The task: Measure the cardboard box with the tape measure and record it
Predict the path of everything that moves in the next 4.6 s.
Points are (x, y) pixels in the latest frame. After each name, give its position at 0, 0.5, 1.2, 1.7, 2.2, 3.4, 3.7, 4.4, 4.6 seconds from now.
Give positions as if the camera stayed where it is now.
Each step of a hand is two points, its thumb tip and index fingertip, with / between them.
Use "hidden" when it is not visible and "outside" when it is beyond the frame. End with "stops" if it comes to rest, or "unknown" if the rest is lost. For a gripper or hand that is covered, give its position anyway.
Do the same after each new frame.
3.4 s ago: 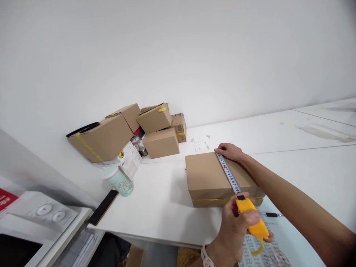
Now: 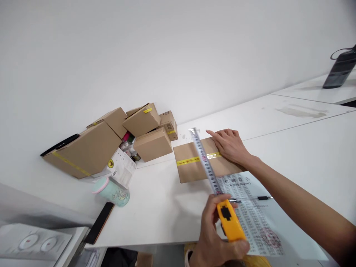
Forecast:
cardboard box with yellow tape stripe: (207, 159) (214, 178) (205, 152) (204, 161) (206, 162) (202, 158) (203, 155) (212, 149) (213, 149)
yellow tape measure: (230, 221) (175, 197) (172, 176) (173, 173) (217, 225) (201, 147) (201, 143) (211, 139) (212, 139)
black and clear pen: (250, 200) (250, 200) (250, 200) (250, 200) (250, 200) (244, 191) (244, 193) (238, 218) (235, 215)
light blue printed test report: (256, 214) (256, 214) (256, 214) (256, 214) (256, 214) (252, 204) (251, 206) (244, 224) (242, 223)
left hand: (251, 245)/(229, 198) (177, 198)/(170, 182) (174, 173)/(168, 163) (179, 174)/(169, 162) (223, 264)/(225, 207) (232, 172)/(230, 149) (227, 160)/(227, 146) (236, 156)/(237, 142) (236, 155)/(237, 142)
right hand: (217, 139)/(207, 132) (237, 179)/(226, 170) (232, 145)/(228, 139) (227, 152)/(224, 148) (260, 141)/(248, 144) (231, 199)/(224, 187) (231, 202)/(224, 190) (228, 231)/(216, 217) (225, 226)/(215, 212)

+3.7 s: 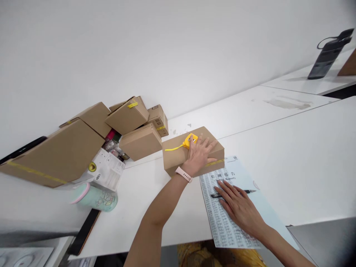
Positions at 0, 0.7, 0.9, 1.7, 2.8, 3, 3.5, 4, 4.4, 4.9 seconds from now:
cardboard box with yellow tape stripe: (192, 153) (202, 146) stops
yellow tape measure: (190, 141) (201, 135) stops
black and clear pen: (234, 194) (227, 220) (225, 217) (274, 185) (233, 163) (236, 166) (235, 171) (235, 163) (231, 167) (231, 164)
light blue printed test report: (240, 205) (233, 223) (231, 222) (230, 211) (210, 195) stops
left hand: (217, 158)/(216, 142) (225, 152)/(226, 138) (226, 151)/(226, 137) (224, 202)/(215, 177) unknown
right hand: (221, 200)/(214, 188) (218, 230)/(206, 217) (215, 225)/(205, 212) (273, 171)/(274, 192) (219, 166)/(223, 169) (218, 165)/(221, 168) (216, 170)/(219, 170) (218, 166)/(225, 172) (216, 170)/(222, 172) (219, 171)/(225, 174)

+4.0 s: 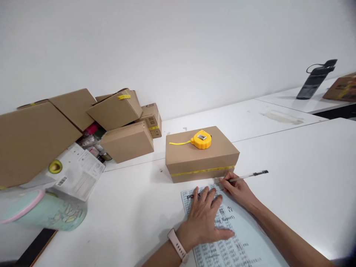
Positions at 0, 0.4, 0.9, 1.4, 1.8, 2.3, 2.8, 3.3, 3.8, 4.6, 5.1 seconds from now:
black and clear pen: (246, 176) (244, 184) (243, 179) stops
right hand: (219, 177)/(226, 184) (217, 181)/(222, 184) (219, 183)/(225, 187) (220, 184)/(225, 187) (220, 184)/(225, 188) (219, 184)/(224, 188) (220, 185)/(225, 188) (220, 185)/(225, 188) (220, 184)/(226, 188) (222, 184)/(226, 187) (223, 185)/(226, 188)

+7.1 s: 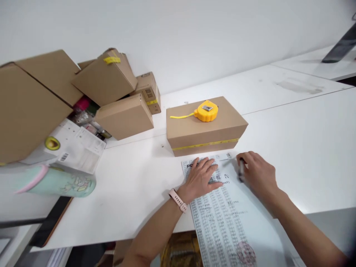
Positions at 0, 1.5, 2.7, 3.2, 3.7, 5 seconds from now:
yellow tape measure: (207, 111) (200, 95) (153, 123) (158, 125) (197, 146) (193, 155)
black and clear pen: (241, 169) (230, 166) stops
left hand: (224, 185)/(219, 168) (199, 77)/(201, 86) unknown
right hand: (242, 160)/(238, 161) (216, 82)/(220, 88) (227, 107)/(227, 115) (227, 89)/(226, 98) (200, 90)/(196, 99) (214, 85)/(207, 85)

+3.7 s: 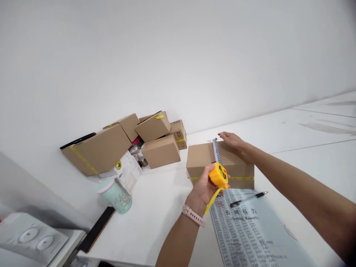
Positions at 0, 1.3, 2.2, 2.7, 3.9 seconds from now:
cardboard box with yellow tape stripe: (220, 165) (220, 165) (224, 155) stops
yellow tape measure: (219, 176) (216, 184) (187, 165) (234, 197) (244, 200)
left hand: (215, 164)/(225, 171) (217, 178)/(218, 176) (191, 163)/(189, 159) (240, 195)/(237, 186) (250, 198)/(243, 187)
right hand: (219, 134)/(217, 139) (230, 131)/(225, 131) (234, 137)/(235, 133) (236, 135)/(225, 129) (235, 138)/(221, 135)

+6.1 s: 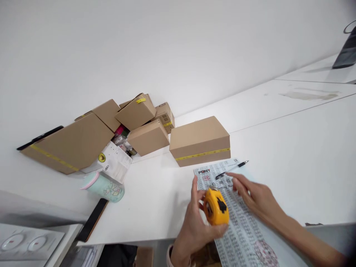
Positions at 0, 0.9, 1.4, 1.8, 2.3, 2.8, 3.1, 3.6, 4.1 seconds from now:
yellow tape measure: (216, 208) (202, 175) stops
black and clear pen: (232, 169) (257, 151) (233, 145) (225, 140) (221, 142) (218, 144) stops
light blue printed test report: (242, 215) (252, 216) (243, 203) stops
left hand: (226, 224)/(196, 176) (237, 192)/(233, 174) (257, 199)/(238, 172) stops
right hand: (234, 182)/(223, 174) (245, 156)/(246, 160) (226, 158)/(230, 159) (225, 155)/(228, 160) (225, 158)/(231, 161) stops

